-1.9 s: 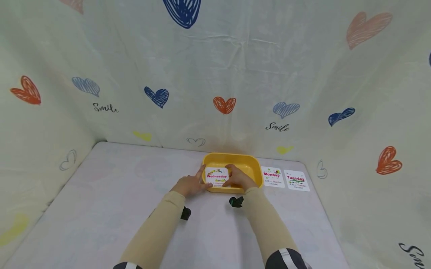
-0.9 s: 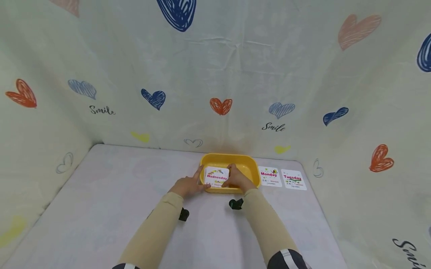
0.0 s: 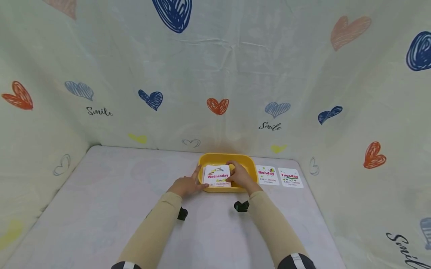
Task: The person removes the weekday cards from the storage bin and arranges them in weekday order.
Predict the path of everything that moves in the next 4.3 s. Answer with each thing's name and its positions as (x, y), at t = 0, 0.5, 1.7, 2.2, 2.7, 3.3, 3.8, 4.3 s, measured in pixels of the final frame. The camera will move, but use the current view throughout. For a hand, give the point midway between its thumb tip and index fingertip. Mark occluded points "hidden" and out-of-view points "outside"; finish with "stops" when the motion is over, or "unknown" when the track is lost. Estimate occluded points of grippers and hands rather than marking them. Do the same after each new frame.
Wednesday card: (218, 175) (223, 174) (248, 176) (257, 186) (266, 194) (274, 197) stops
right hand: (223, 173) (229, 171) (255, 173) (266, 183) (275, 189) (281, 196) stops

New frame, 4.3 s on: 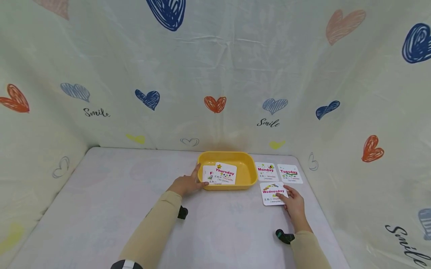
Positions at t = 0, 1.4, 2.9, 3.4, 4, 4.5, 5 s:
right hand: (280, 191) (278, 194) (277, 195) (272, 180) (248, 171) (233, 170) (229, 169)

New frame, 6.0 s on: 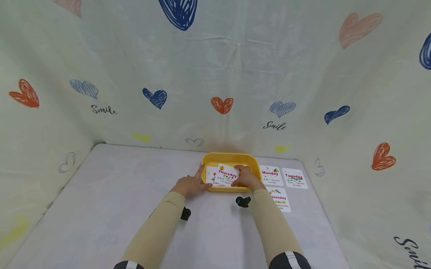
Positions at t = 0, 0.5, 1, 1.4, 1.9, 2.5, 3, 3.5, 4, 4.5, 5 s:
Thursday card: (228, 176) (227, 175) (227, 174) (226, 175) (226, 174) (229, 168) (233, 169) (242, 171) (255, 175) (266, 182) (278, 188)
right hand: (230, 177) (231, 177) (231, 177) (230, 176) (231, 173) (234, 165) (242, 165) (253, 169) (266, 177) (280, 186) (293, 194)

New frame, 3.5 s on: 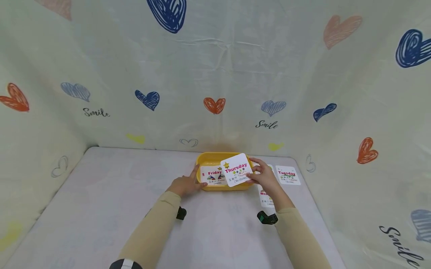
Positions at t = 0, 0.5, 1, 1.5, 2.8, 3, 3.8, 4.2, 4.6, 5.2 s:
Thursday card: (236, 170) (249, 173) (260, 180) (271, 185) (295, 193) (295, 193) (296, 197) stops
right hand: (246, 167) (259, 175) (273, 184) (286, 190) (308, 201) (309, 201) (306, 204) stops

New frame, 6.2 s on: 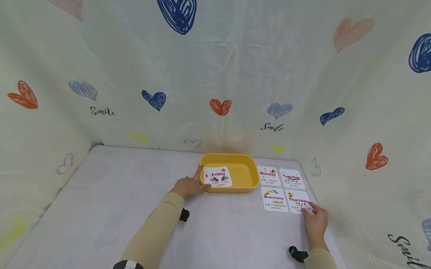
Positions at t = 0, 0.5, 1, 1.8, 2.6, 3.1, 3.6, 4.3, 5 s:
right hand: (306, 209) (282, 199) (256, 190) (231, 174) (224, 177) (222, 180) (221, 178) (224, 179) (225, 180)

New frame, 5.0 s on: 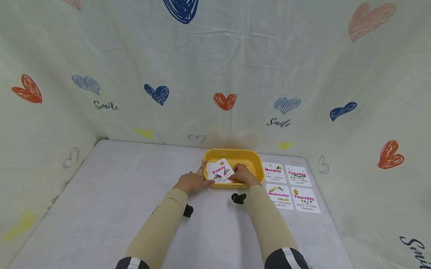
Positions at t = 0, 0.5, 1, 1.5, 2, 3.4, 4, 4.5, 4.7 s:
Friday card: (220, 170) (221, 167) (222, 166) (223, 164) (240, 161) (263, 199) (277, 211) (286, 218) (287, 220)
right hand: (229, 177) (231, 173) (232, 169) (233, 164) (252, 165) (276, 209) (290, 220) (301, 229) (302, 232)

